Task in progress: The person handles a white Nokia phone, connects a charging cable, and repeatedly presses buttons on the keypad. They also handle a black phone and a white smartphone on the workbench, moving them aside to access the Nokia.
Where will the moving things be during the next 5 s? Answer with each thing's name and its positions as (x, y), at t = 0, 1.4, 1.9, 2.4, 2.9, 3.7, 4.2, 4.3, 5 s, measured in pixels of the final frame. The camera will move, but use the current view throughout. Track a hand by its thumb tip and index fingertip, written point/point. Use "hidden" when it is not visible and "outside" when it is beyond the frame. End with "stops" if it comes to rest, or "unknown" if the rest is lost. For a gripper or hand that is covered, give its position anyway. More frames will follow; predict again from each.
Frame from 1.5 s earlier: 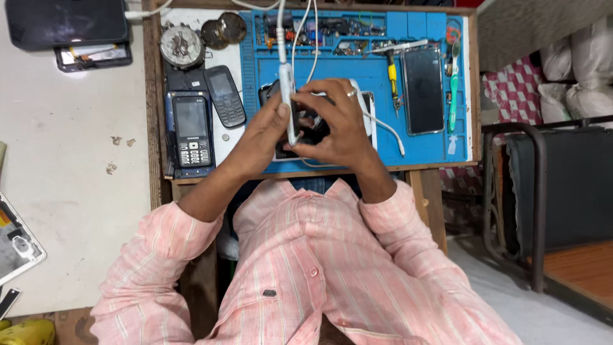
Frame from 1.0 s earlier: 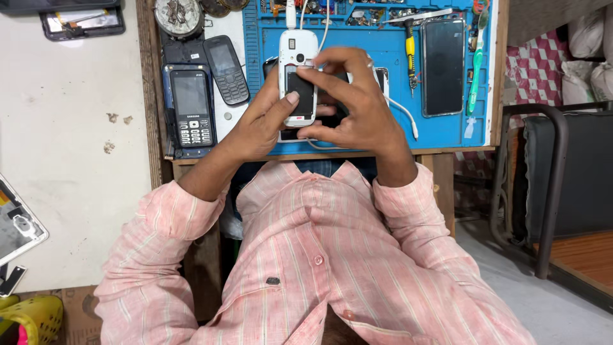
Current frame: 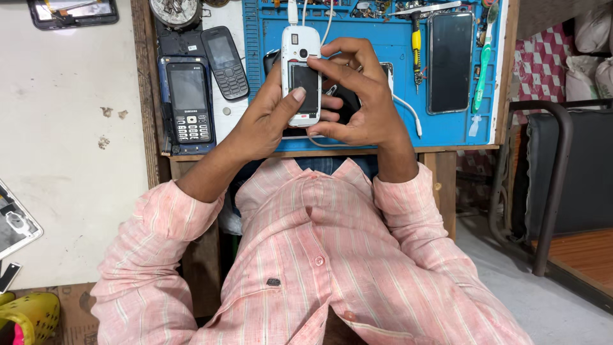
white Nokia keypad phone: (301, 76) (299, 76) (299, 75) (300, 75) (300, 76) (300, 78) (301, 77) (302, 75) (318, 91)
white charging cable: (292, 10) (290, 13) (290, 13) (291, 14) (291, 15) (292, 16) (299, 14) (302, 12) (273, 3)
left hand: (301, 89)/(310, 53) (302, 90)/(311, 56) (298, 88)/(312, 57) (298, 88)/(313, 59) (299, 87)/(312, 59) (300, 90)/(313, 61) (303, 93)/(311, 58) (302, 95)/(302, 53) (308, 102)/(288, 60)
right hand: (307, 135)/(312, 63) (307, 134)/(311, 61) (307, 135)/(312, 61) (307, 136)/(312, 64) (306, 135)/(311, 64) (307, 137)/(312, 67) (296, 131)/(314, 70) (294, 125)/(313, 71) (330, 142)/(310, 81)

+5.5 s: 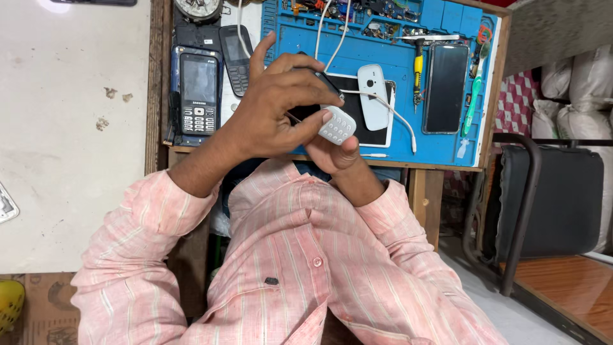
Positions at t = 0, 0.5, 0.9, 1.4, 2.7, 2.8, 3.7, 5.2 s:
white Nokia keypad phone: (326, 116) (330, 115) (328, 113) (327, 114) (326, 112) (326, 112) (326, 114) (340, 102)
white charging cable: (239, 24) (242, 27) (241, 25) (244, 24) (244, 24) (245, 23) (245, 21) (249, 7)
left hand: (326, 117)/(336, 108) (323, 120)/(336, 111) (323, 120)/(335, 110) (322, 120)/(335, 107) (322, 121)/(335, 107) (322, 120)/(334, 108) (322, 122)/(333, 108) (302, 78)/(292, 45)
right hand: (354, 143)/(310, 92) (360, 141)/(308, 84) (356, 138)/(306, 90) (357, 135)/(307, 89) (353, 135)/(305, 91) (353, 134)/(306, 91) (352, 135)/(304, 89) (382, 136)/(336, 92)

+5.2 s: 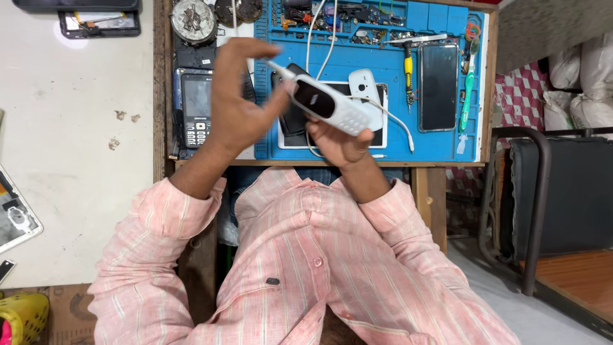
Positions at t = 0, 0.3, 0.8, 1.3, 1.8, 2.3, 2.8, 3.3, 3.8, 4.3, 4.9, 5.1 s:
white Nokia keypad phone: (329, 105) (335, 105) (329, 109) (324, 113) (321, 117) (318, 118) (325, 122) (273, 123) (234, 132) (250, 137) (251, 134) (248, 139)
white charging cable: (236, 24) (239, 32) (235, 26) (234, 32) (234, 30) (235, 35) (253, 26) (256, 26) (228, 24) outside outside outside
left hand: (287, 85)/(273, 55) (295, 86)/(294, 77) (289, 81)/(295, 80) (286, 83)/(291, 85) (282, 88)/(287, 89) (279, 90)/(284, 89) (287, 91)/(292, 77) (282, 119)/(291, 109) (232, 131)/(238, 114) (251, 140)/(262, 125) (252, 137)/(261, 115) (247, 140)/(258, 122)
right hand: (372, 135)/(325, 96) (377, 135)/(327, 94) (370, 139)/(321, 101) (363, 141)/(312, 101) (359, 142)/(308, 101) (354, 144)/(304, 106) (351, 162)/(320, 110) (282, 165)/(283, 115) (273, 113)/(270, 65) outside outside outside

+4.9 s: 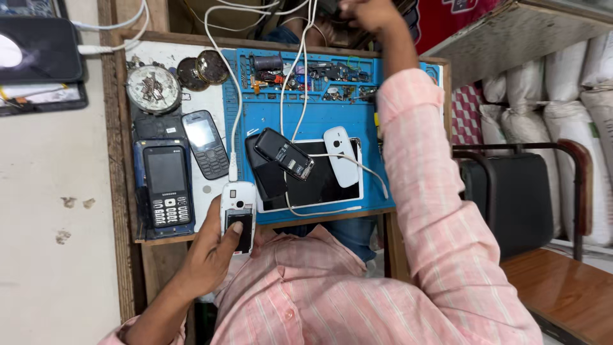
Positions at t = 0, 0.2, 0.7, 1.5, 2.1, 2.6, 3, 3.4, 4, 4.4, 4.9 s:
white Nokia keypad phone: (238, 218) (234, 223) (234, 221) (242, 231) (250, 230) (252, 230) (254, 231) (223, 212) (227, 217) (235, 216) (270, 200)
white charging cable: (230, 73) (225, 69) (248, 74) (250, 107) (265, 112) (267, 110) (267, 110) (231, 96) (233, 94) (242, 93) (253, 101)
left hand: (239, 223)/(246, 196) (234, 225)/(242, 201) (235, 223)/(245, 204) (241, 237)/(248, 204) (249, 234)/(258, 204) (250, 234)/(257, 206) (252, 236)/(259, 206) (224, 214)/(227, 187) (229, 215)/(225, 190) (237, 213)/(236, 192) (256, 204)/(249, 167)
right hand: (340, 4)/(336, 1) outside (377, 32)/(376, 28) (280, 149)/(276, 151) (260, 169)/(258, 180) (256, 172)/(256, 177) (254, 175)/(255, 179) (246, 241)/(241, 206) (243, 256)/(238, 215) (246, 258)/(245, 214) (282, 248)/(271, 192)

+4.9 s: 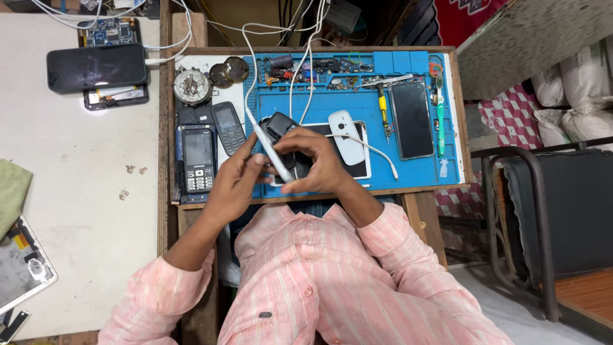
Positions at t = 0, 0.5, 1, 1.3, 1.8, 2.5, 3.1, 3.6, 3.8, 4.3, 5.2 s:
white Nokia keypad phone: (273, 155) (296, 139) (310, 130) (312, 133) (318, 131) (316, 134) (306, 140) stops
white charging cable: (255, 65) (247, 61) (243, 81) (242, 76) (244, 67) (242, 70) (231, 70) (225, 69) (223, 72) (213, 80) (216, 78)
left hand: (260, 157)/(257, 130) (287, 156)/(267, 119) (289, 153)/(274, 112) (289, 156)/(274, 112) (296, 175)/(277, 112) (290, 154)/(280, 118) (281, 140)/(271, 122) (281, 153)/(273, 120) stops
right hand: (282, 194)/(274, 148) (321, 170)/(291, 139) (341, 154)/(304, 121) (341, 157)/(307, 123) (350, 155)/(319, 121) (350, 157)/(312, 123) (343, 160)/(298, 128) (341, 159)/(301, 132) (342, 160)/(305, 129) (345, 159)/(301, 128) (346, 156)/(299, 128)

